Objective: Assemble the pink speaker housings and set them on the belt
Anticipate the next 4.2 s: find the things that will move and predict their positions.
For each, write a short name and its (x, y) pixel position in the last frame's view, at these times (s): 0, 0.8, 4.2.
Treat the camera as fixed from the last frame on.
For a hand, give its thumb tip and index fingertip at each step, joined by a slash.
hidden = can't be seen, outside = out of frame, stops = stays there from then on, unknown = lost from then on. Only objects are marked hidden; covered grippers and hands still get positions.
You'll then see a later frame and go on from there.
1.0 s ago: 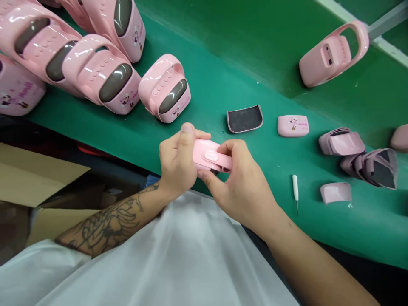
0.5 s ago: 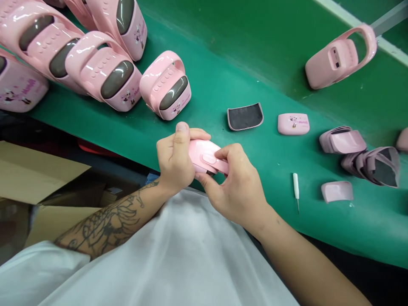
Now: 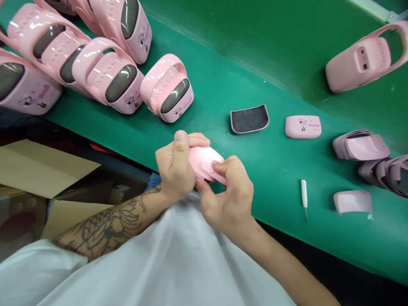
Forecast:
pink speaker housing with handle: (204, 163) (214, 153) hidden
pink speaker housing with handle: (363, 59) (363, 59) (259, 53)
left hand: (181, 125)/(210, 146) (216, 156)/(222, 131) unknown
right hand: (202, 177)/(214, 172) (210, 162)/(227, 142) (272, 34)/(277, 47)

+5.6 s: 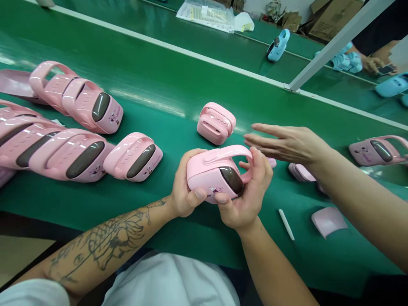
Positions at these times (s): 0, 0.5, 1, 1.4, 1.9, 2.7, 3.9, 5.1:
pink speaker housing with handle: (215, 173) (213, 175) (213, 174) (181, 202) (177, 225) (175, 221) (177, 208) (179, 226)
right hand: (213, 199)/(258, 148) (215, 203)/(255, 151) (215, 196)/(254, 149) (199, 221)/(205, 211) (189, 241)/(196, 240) (186, 231)/(215, 190) (185, 213)/(199, 182) (190, 242)/(201, 200)

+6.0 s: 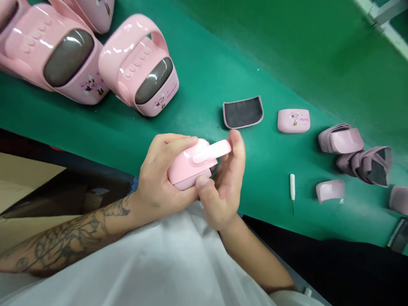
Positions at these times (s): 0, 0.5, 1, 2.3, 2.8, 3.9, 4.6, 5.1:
pink speaker housing with handle: (194, 163) (196, 166) (195, 162) (192, 161) (193, 156) (204, 166) (222, 181) (231, 182)
left hand: (216, 177)/(207, 144) (199, 184)/(204, 146) (209, 194)/(194, 136) (198, 191)/(189, 138) (166, 165)/(180, 131) (196, 191)/(194, 140) (208, 191)/(231, 171) (219, 196)/(242, 173)
right hand: (205, 180)/(241, 137) (214, 188)/(218, 174) (205, 185)/(229, 125) (193, 180)/(205, 144) (192, 186)/(213, 141) (211, 202)/(226, 148) (221, 209)/(228, 157) (234, 209)/(238, 160)

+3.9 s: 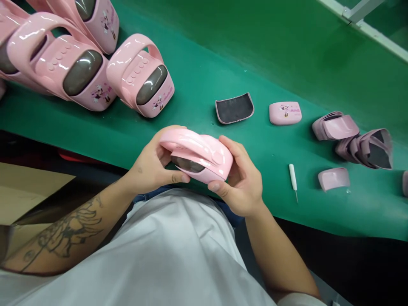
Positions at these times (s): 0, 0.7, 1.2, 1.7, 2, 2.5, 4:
pink speaker housing with handle: (198, 156) (216, 169) (226, 170) (213, 165) (208, 165) (206, 167) (214, 168)
left hand: (192, 180)/(188, 134) (204, 181)/(221, 156) (215, 185)/(233, 159) (213, 182)/(222, 149) (214, 183)/(217, 150) (214, 190)/(210, 154) (210, 190)/(221, 147)
right hand: (205, 187)/(216, 138) (216, 196)/(221, 148) (229, 194)/(231, 151) (215, 186)/(219, 139) (210, 185)/(215, 140) (205, 183)/(207, 146) (215, 198)/(219, 146)

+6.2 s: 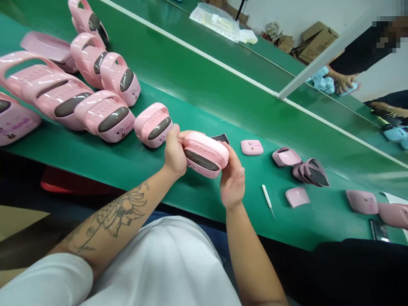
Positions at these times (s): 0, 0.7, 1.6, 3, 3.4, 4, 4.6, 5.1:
pink speaker housing with handle: (205, 154) (236, 140) (283, 102) stops
pink speaker housing with handle: (89, 23) (89, 23) (89, 23) (89, 23) (89, 23) (123, 30) (198, 125) (218, 127)
curved pink cover with black lining: (221, 139) (221, 139) (215, 137) hidden (212, 139) (222, 129) (227, 130) (221, 124)
left hand: (177, 117)/(198, 137) (196, 132)/(201, 133) (199, 142)/(200, 141) (218, 154)/(217, 137) (214, 159)/(213, 134) (142, 34)/(132, 33) (213, 101)/(195, 120) (220, 122)/(213, 124)
right hand: (237, 167)/(219, 146) (244, 129)/(244, 129) (227, 126)/(227, 128) (146, 112)/(151, 104) (246, 140)/(219, 137) (249, 134)/(218, 132) (231, 132)/(229, 125) unknown

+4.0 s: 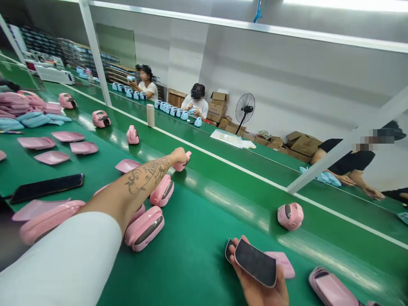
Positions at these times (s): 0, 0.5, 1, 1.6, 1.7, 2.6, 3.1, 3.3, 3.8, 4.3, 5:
pink speaker housing with handle: (182, 162) (234, 261) (250, 259) (233, 252) (234, 256) (236, 257) (235, 257) (236, 258) (234, 258) (234, 259) (234, 256)
curved pink cover with black lining: (255, 263) (260, 268) (253, 262) (244, 256) (244, 262) stops
left hand: (191, 161)/(185, 160) (243, 228)/(228, 245) (251, 250)/(242, 243) (239, 253)/(233, 230) (243, 259)/(236, 234) (244, 260)/(239, 237) (249, 265)/(241, 240) (248, 263)/(239, 240) (247, 269)/(234, 233) (245, 271)/(233, 234) (247, 273)/(235, 233)
right hand: (281, 259)/(245, 245) (263, 265)/(255, 236) unknown

